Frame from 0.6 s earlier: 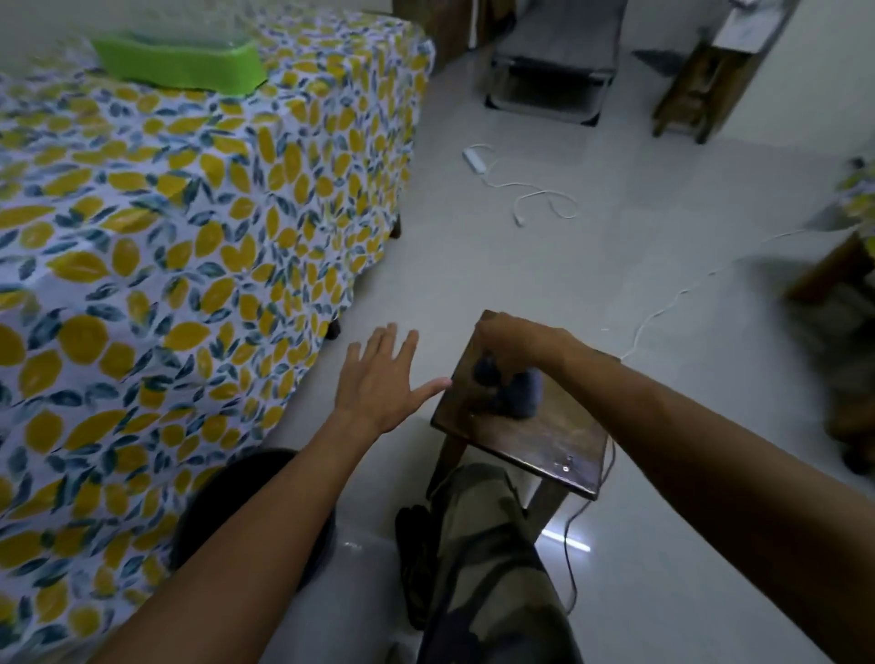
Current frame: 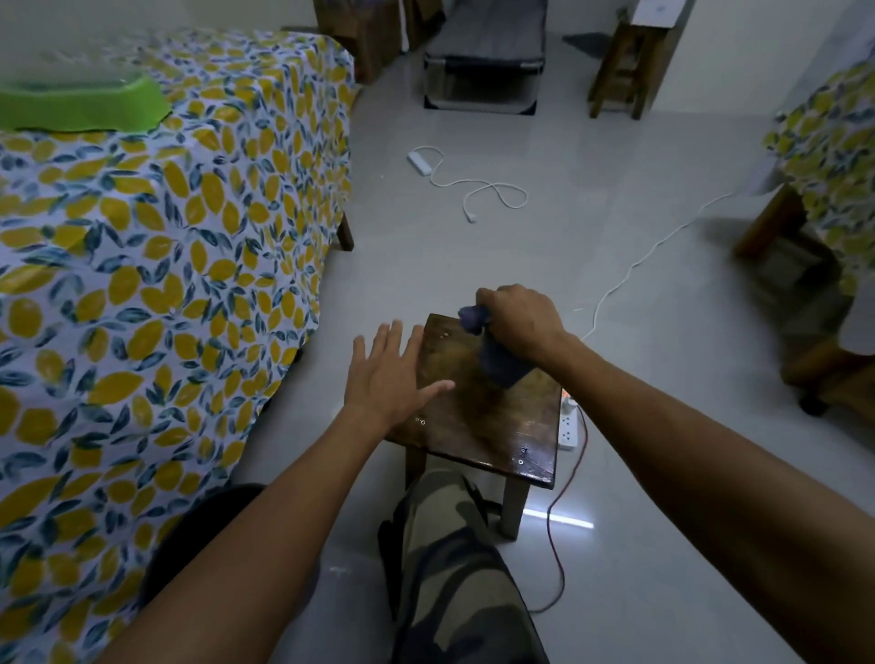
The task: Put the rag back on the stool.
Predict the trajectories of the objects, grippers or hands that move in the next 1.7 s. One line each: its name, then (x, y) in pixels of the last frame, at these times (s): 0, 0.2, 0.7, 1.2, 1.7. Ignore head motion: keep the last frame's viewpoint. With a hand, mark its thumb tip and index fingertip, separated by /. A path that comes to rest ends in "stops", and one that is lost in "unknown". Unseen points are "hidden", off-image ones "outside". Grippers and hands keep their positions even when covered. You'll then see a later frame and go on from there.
dark blue rag: (496, 352) (480, 331) (462, 376) (468, 404) (466, 405)
left hand: (450, 374)/(414, 320) (451, 345)/(415, 325) (434, 348)/(436, 351) (442, 368)/(443, 371) (446, 372)/(436, 353)
right hand: (487, 314)/(488, 308) (469, 307)/(473, 295) (488, 356)/(491, 351) (512, 395)/(503, 385) (508, 395)/(502, 377)

